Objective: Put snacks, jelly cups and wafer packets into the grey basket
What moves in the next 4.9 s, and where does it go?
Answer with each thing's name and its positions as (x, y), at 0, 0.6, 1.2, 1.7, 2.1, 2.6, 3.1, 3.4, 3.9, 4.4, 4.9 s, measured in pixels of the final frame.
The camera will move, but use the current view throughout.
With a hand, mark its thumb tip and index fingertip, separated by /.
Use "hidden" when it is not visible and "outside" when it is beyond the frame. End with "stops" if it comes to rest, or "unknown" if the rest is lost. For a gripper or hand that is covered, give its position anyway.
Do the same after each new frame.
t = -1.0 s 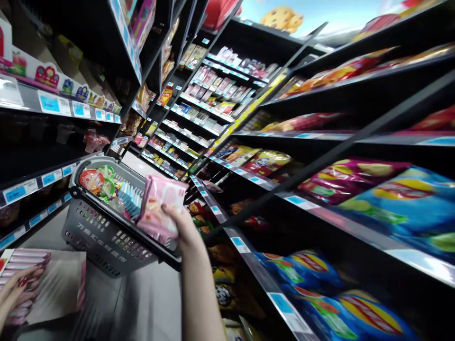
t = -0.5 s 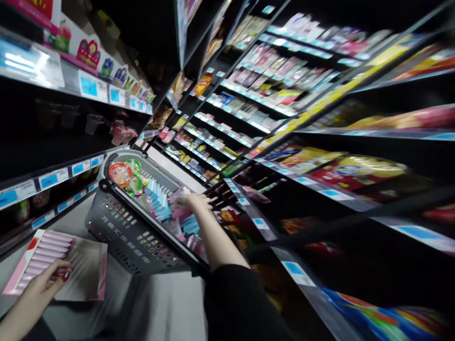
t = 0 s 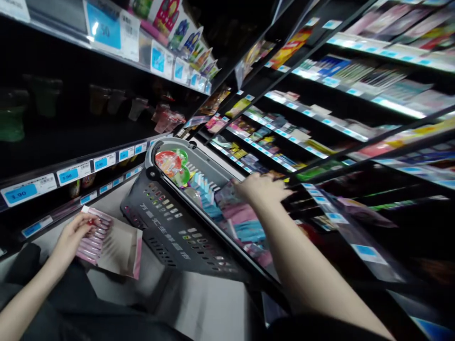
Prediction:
pink wafer packets: (89, 251) (89, 251) (90, 249) (125, 243) (116, 241) (144, 240) (149, 243) (151, 241) (132, 233) (147, 239) (130, 243)
pink wafer packets: (96, 230) (96, 230) (96, 230) (96, 236) (95, 243) (106, 240) (99, 234) (100, 235) (101, 235) (105, 238) (100, 242)
left hand: (94, 223)/(97, 220) (78, 214)/(84, 212) (90, 258)/(88, 240) unknown
right hand: (233, 174)/(253, 178) (85, 263)/(88, 243) (97, 263)/(98, 246) (132, 244)/(128, 238) (122, 242)/(124, 228) (146, 245)/(132, 226) (155, 244)/(150, 233) (160, 238)/(153, 233) (130, 243)/(130, 234) (155, 236)/(150, 229) (129, 245)/(129, 231)

